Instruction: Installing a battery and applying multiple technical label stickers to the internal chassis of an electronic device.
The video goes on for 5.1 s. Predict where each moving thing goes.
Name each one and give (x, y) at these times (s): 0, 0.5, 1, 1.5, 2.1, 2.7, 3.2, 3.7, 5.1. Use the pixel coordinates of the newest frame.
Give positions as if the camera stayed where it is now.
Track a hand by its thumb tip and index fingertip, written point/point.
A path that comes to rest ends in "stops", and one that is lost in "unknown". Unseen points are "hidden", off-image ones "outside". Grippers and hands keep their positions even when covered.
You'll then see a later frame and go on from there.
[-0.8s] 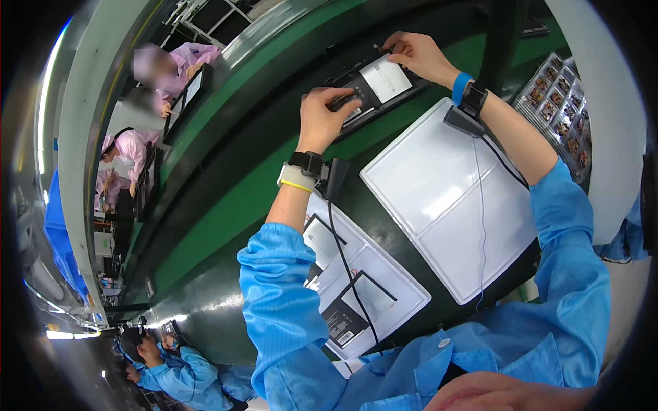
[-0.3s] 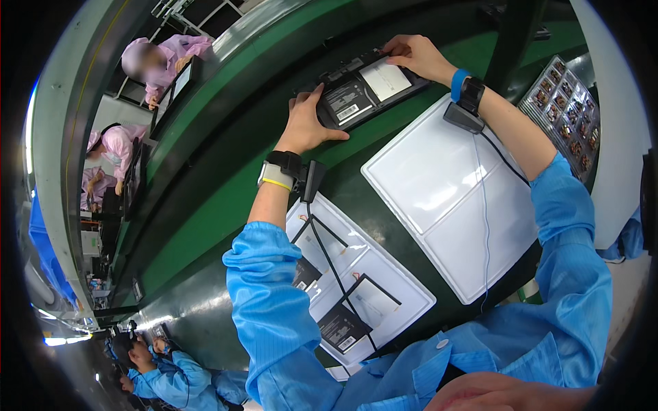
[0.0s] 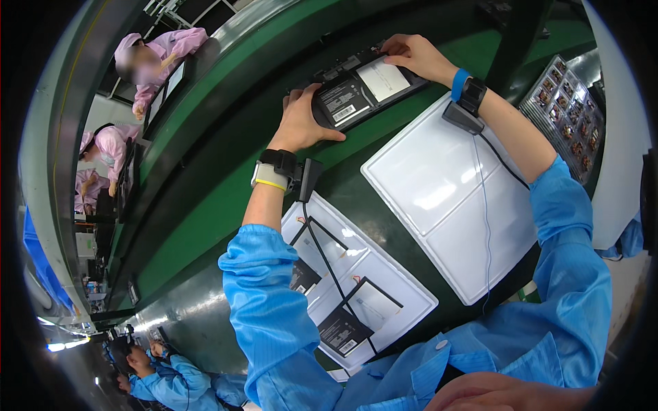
black battery with white label: (363, 91) (356, 94) (353, 98) (350, 100) (346, 102) (342, 107) (336, 102) (398, 233) (407, 263)
open gray device chassis: (358, 84) (352, 88) (346, 91) (344, 92) (337, 94) (332, 99) (328, 96) (372, 222) (389, 242)
right hand: (387, 59)/(384, 49) (375, 63)/(377, 53) (378, 76)/(373, 60) (388, 106)/(369, 73) (378, 111)/(360, 83) (372, 114)/(353, 91) (375, 76)/(383, 66) (460, 188)/(452, 148) (460, 237)/(459, 184)

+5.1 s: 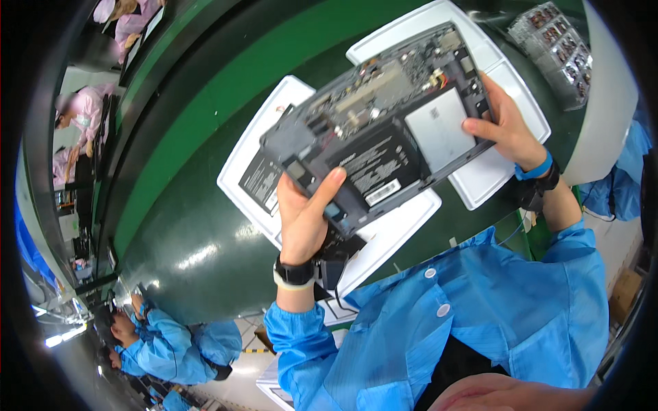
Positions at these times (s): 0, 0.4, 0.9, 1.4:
black battery with white label: (404, 150) (413, 173) (408, 174) (412, 169)
open gray device chassis: (382, 125) (390, 142) stops
left hand: (339, 173)/(321, 147) (344, 180)/(323, 162) (341, 176)/(324, 165) (355, 167)/(326, 150)
right hand: (464, 123)/(456, 76) (453, 133)/(448, 84) (447, 137)/(441, 87) (440, 132)/(445, 87)

